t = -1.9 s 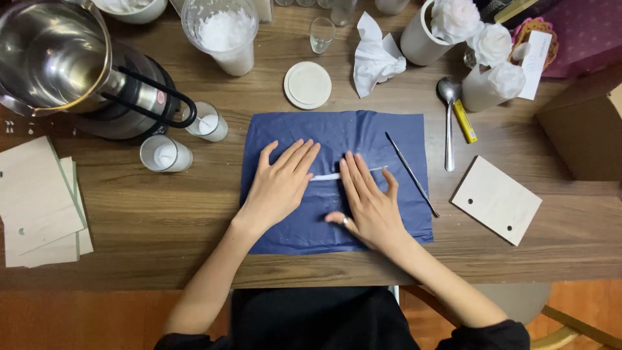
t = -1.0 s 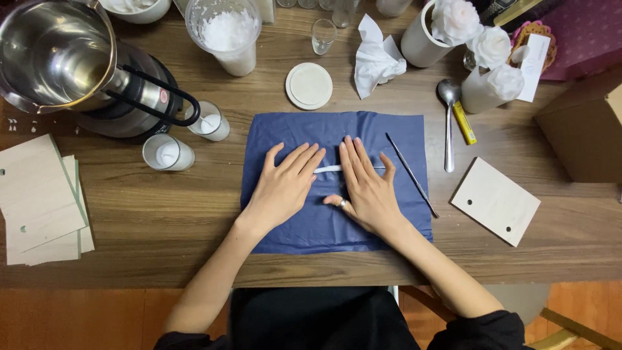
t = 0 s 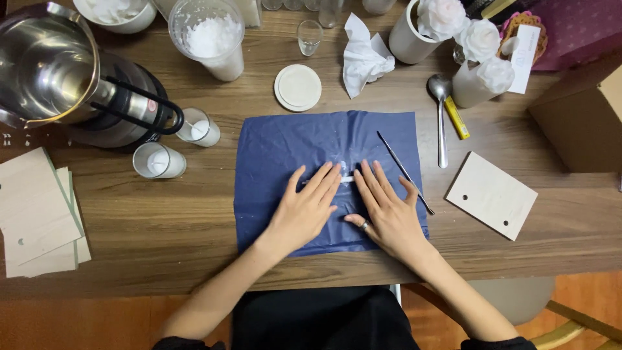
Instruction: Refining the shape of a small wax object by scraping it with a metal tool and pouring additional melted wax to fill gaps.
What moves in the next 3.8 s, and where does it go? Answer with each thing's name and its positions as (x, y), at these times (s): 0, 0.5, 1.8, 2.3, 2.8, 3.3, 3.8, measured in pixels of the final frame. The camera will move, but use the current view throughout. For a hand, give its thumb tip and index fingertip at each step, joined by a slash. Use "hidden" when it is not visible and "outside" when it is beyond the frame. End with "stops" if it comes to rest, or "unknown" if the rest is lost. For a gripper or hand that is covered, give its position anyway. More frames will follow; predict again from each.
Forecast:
left hand: (336, 205)/(343, 178) (341, 197)/(335, 156) (326, 178)/(329, 171) (327, 175)/(327, 171) (334, 181)/(336, 173) (333, 178)/(337, 169) (337, 183)/(339, 173)
right hand: (343, 219)/(355, 173) (357, 182)/(360, 154) (353, 177)/(350, 168) (353, 173)/(354, 171) (345, 181)/(343, 177) stops

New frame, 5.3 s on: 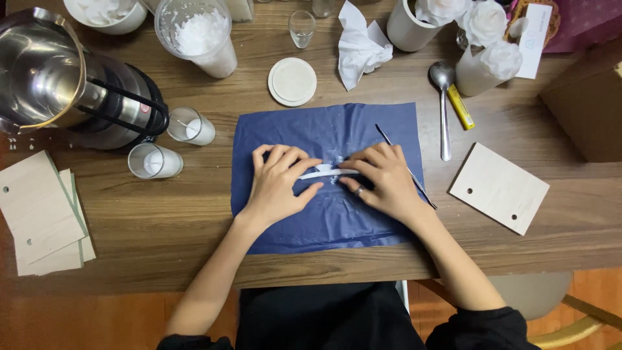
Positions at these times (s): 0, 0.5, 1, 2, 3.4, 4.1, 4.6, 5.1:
thin white wax stick with wick: (328, 173) (313, 176) (316, 178) (320, 176) (326, 180) (331, 190) (328, 185) (334, 197)
left hand: (317, 183)/(317, 165) (308, 178)/(307, 175) (308, 181)/(308, 179) (321, 182)/(321, 170) (320, 184)/(323, 178) (325, 192)/(324, 188) (325, 188)/(324, 180) (330, 216)/(331, 193)
right hand: (340, 180)/(343, 169) (318, 179)/(321, 173) (320, 183)/(320, 173) (330, 177)/(333, 173) (347, 162)/(348, 165) (348, 173)/(347, 158) (337, 194)/(338, 181) (346, 196)/(343, 193)

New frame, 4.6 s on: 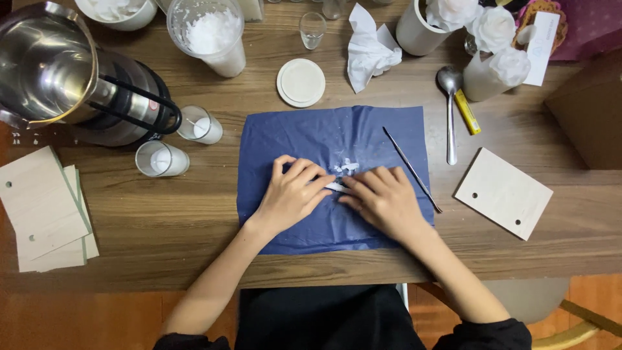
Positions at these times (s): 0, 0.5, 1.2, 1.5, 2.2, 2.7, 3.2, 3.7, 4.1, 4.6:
thin white wax stick with wick: (334, 187) (341, 199) (338, 194) (334, 193) (333, 183) (341, 195) (343, 187) stops
left hand: (331, 189)/(331, 182) (336, 217)/(338, 195) (358, 257)/(341, 193) (353, 252)/(331, 189) (349, 239)/(328, 170) (351, 257)/(334, 194) (369, 237)/(356, 177) (338, 190)/(332, 188) (337, 186)/(335, 184) (337, 189)/(337, 185)
right hand: (343, 196)/(345, 182) (352, 198)/(350, 194) (339, 241)/(348, 189) (332, 241)/(339, 188) (329, 227)/(339, 167) (348, 234)/(362, 176) (368, 206)/(378, 169) (346, 191)/(350, 185) (349, 185)/(351, 186) (351, 187)/(354, 186)

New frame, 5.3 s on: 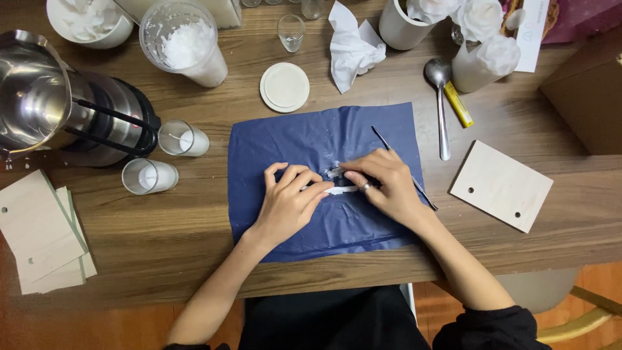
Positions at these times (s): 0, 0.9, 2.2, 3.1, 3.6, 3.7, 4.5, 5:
right hand: (346, 174)/(340, 169) (339, 188)/(349, 192) (340, 188)/(339, 188) (340, 187)/(336, 183) stops

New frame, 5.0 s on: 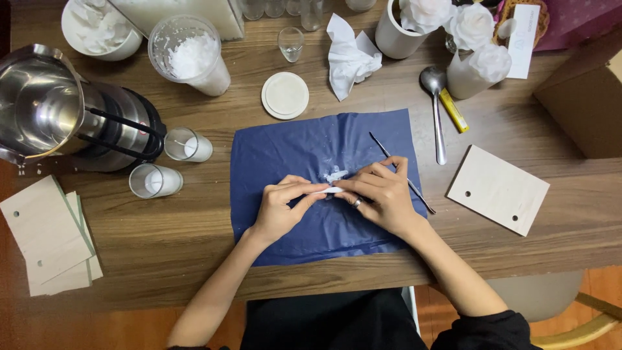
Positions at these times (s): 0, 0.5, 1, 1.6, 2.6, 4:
thin white wax stick with wick: (330, 191) (327, 213) (336, 218) stops
thin metal sculpting tool: (405, 177) (405, 177) (397, 171) (381, 161) (389, 185) (379, 170)
left hand: (320, 194)/(327, 184) (309, 180)/(308, 159) (322, 204)/(323, 170) (323, 191)/(322, 172) (309, 201)/(306, 200) (330, 182)/(330, 157)
right hand: (338, 191)/(338, 185) (327, 221)/(331, 206) (392, 181)/(405, 167) (397, 165)/(386, 158) (381, 171)/(390, 173) (373, 168)/(371, 164)

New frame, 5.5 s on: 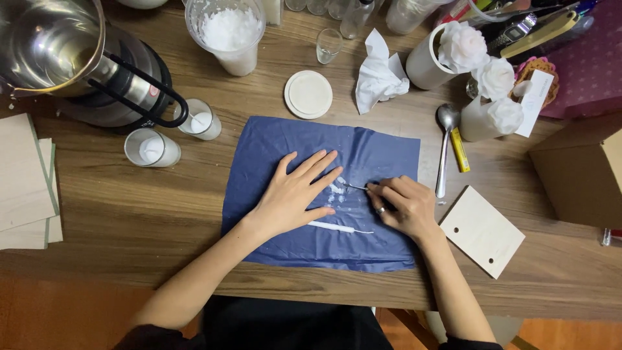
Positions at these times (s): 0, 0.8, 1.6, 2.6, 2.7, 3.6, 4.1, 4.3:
thin metal sculpting tool: (374, 191) (374, 194) (373, 198) (377, 185) (377, 175) (366, 182) (363, 177) (375, 170)
left hand: (333, 210)/(341, 170) (334, 210)/(340, 170) (333, 210)/(341, 169) (334, 213)/(339, 164) (333, 217)/(338, 163) (328, 217)/(330, 159) stops
right hand: (371, 194)/(375, 196) (370, 198)/(373, 197) (369, 201)/(372, 201) (378, 187)/(381, 187) (375, 178)/(379, 179) (362, 186)/(362, 183) (360, 177)/(357, 180) (363, 167)/(358, 172)

